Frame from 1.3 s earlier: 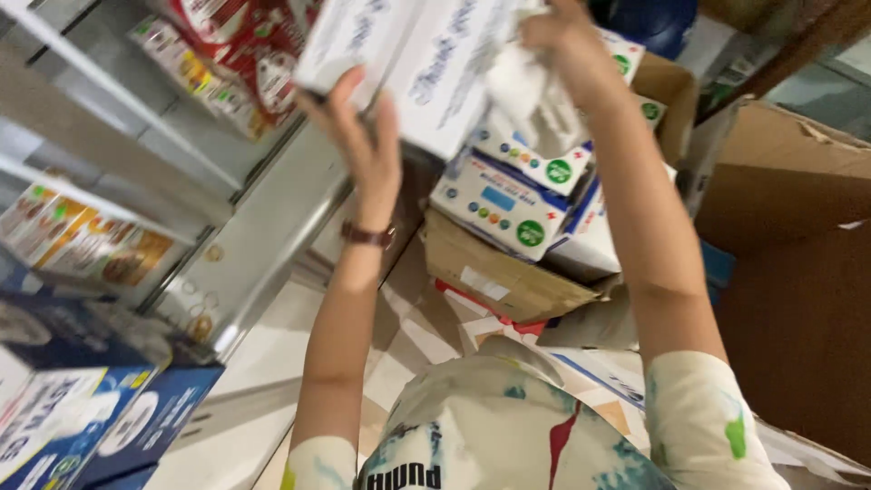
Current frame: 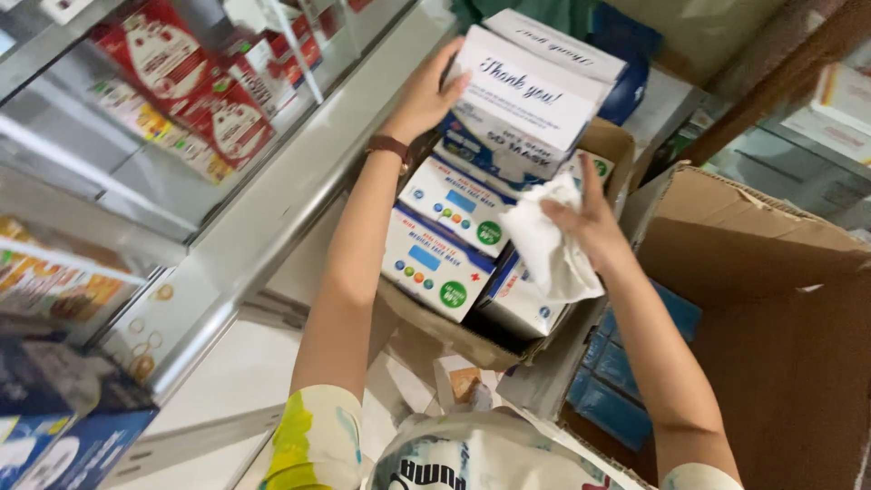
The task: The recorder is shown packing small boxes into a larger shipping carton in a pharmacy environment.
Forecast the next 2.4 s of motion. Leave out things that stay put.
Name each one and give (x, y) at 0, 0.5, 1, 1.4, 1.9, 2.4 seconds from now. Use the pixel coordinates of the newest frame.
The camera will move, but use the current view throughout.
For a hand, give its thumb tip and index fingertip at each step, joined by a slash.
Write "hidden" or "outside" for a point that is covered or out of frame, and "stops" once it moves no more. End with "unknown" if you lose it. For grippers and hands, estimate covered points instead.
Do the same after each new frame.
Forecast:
white and blue 5D mask box: (528, 98) (449, 220) stops
white and blue 5D mask box: (27, 408) (27, 408) outside outside (14, 385) (173, 252)
white cloth: (548, 242) (409, 317) (236, 384) (166, 401) (189, 378) (296, 326)
left hand: (466, 74)/(457, 32) (309, 242)/(304, 222) outside outside (9, 455)/outside (174, 361)/(102, 357)
right hand: (544, 205)/(586, 154) (402, 310)/(383, 283) (210, 368)/(198, 354) (139, 386)/(129, 378) (169, 361)/(159, 347) (311, 333)/(305, 311)

